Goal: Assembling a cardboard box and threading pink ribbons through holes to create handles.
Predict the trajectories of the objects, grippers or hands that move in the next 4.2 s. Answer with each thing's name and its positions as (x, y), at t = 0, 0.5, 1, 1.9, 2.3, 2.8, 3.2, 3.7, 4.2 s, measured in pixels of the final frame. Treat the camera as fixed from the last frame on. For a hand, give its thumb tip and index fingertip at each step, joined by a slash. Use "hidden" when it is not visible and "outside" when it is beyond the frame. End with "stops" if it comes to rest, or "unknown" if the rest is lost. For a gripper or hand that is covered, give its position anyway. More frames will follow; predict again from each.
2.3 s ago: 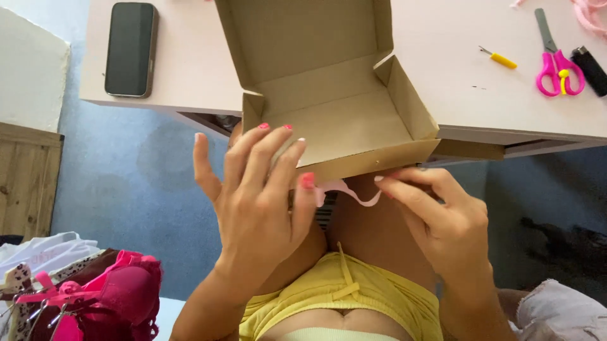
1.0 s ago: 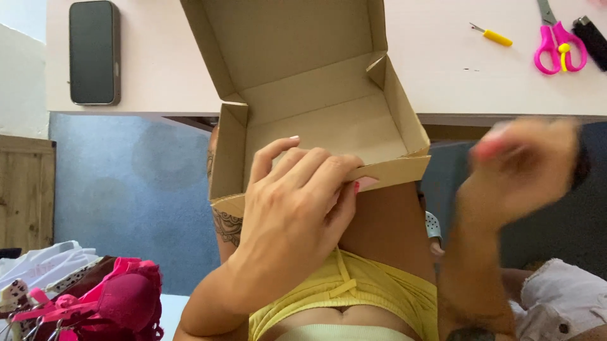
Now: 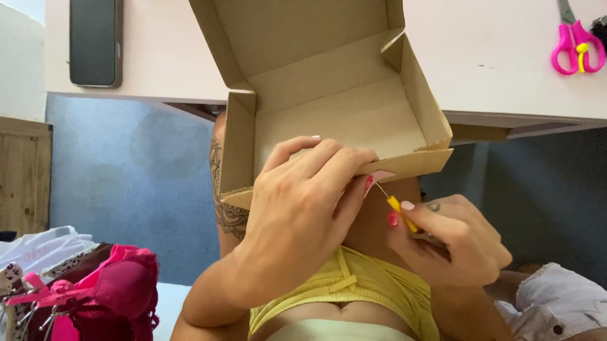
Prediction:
brown cardboard box: (321, 95) (326, 94) (326, 94) (299, 86) (302, 99) (282, 109) (281, 112) (281, 117) (378, 126)
pink ribbon: (381, 175) (385, 174) (380, 181) (344, 184) (333, 186) (326, 158) (306, 181) (316, 177) (310, 169)
yellow seam ripper: (396, 206) (391, 194) (389, 181) (504, 37) hidden hidden hidden hidden hidden
left hand: (371, 168)/(370, 167) (370, 168)/(378, 166) (363, 177)/(384, 169) (312, 181)/(338, 190) (323, 185)/(319, 204) (268, 199)/(285, 214) (322, 210)/(300, 154) (297, 203)/(303, 204) (308, 189)/(311, 189)
right hand: (401, 200)/(409, 206) (398, 201)/(400, 208) (394, 187)/(400, 194) (515, 47)/(522, 45) (349, 182)/(334, 173) (346, 125)/(339, 120) (321, 158)/(314, 155) (342, 140)/(331, 145) (324, 146)/(317, 153)

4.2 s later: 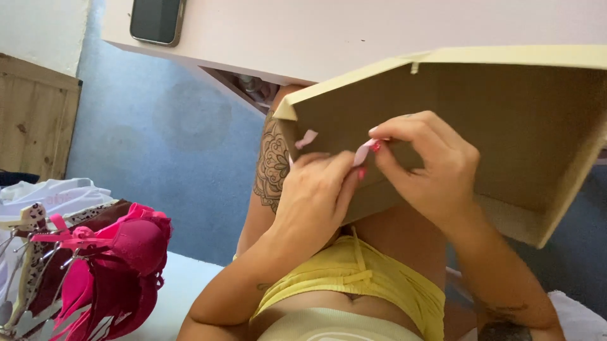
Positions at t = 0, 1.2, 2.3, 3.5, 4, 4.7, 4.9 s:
brown cardboard box: (441, 118) (320, 88) (323, 78) (339, 54) (351, 59) stops
pink ribbon: (363, 152) (262, 139) (287, 158) (307, 139) (306, 151) (303, 141) (303, 144)
left hand: (357, 171)/(358, 172) (256, 127)/(225, 89) (297, 159)/(295, 113) (288, 139)/(302, 136) (292, 152)/(305, 153) (302, 147)/(310, 149) (295, 147)/(311, 151)
right hand: (383, 130)/(376, 135) (295, 132)/(290, 149) (303, 140)/(304, 145) (315, 148)/(318, 123) (315, 140)/(315, 128) (320, 141)/(327, 130) (313, 148)/(320, 136)

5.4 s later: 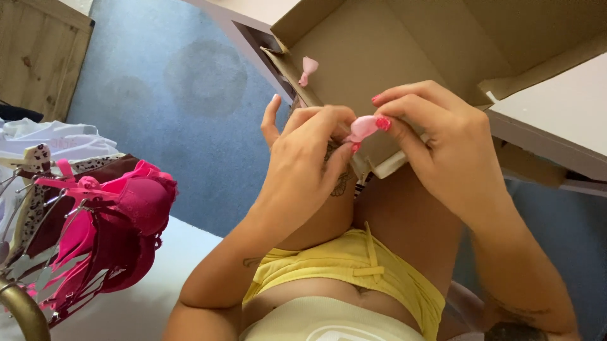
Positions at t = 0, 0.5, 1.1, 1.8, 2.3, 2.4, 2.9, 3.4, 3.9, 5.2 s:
brown cardboard box: (422, 57) (431, 23) (423, 28) (423, 39) (432, 54) (450, 51) (458, 59) (454, 81) (443, 97) (536, 128)
pink ribbon: (362, 128) (386, 102) (411, 117) (374, 125) (408, 148) (391, 168) (397, 202) (382, 255) (422, 290) outside
left hand: (348, 143)/(353, 131) (349, 138)/(356, 152) (358, 144)/(359, 155) (331, 142)/(337, 144) (354, 159)/(370, 166) (349, 176)/(364, 187) (374, 225)/(365, 225) (374, 198)/(383, 167) (365, 16)/outside (420, 225)/(404, 161)
right hand: (384, 115)/(378, 118) (419, 56)/(411, 68) (379, 135)/(400, 71) (414, 119)/(434, 90) (383, 160)/(444, 123) (397, 163)/(475, 125) (436, 179)/(530, 153) (443, 194)/(520, 201) (479, 218)/(542, 198) outside

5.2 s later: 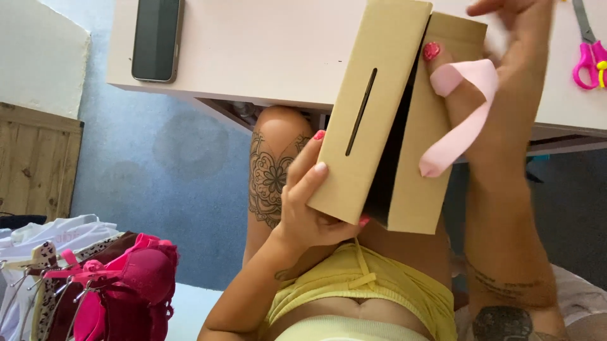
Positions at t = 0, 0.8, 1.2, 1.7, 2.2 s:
brown cardboard box: (398, 118) (385, 107) (402, 118) (379, 125) (353, 167)
pink ribbon: (469, 114) (375, 146) (391, 152) hidden hidden
left hand: (364, 216)/(322, 168) (326, 130)/(336, 91) (353, 126)/(373, 102) (357, 129)/(375, 90) (334, 131)/(346, 141)
right hand: (438, 65)/(472, 26) (396, 113)/(379, 110) (431, 100)/(432, 84) (403, 70)/(409, 80) (376, 130)/(384, 144)

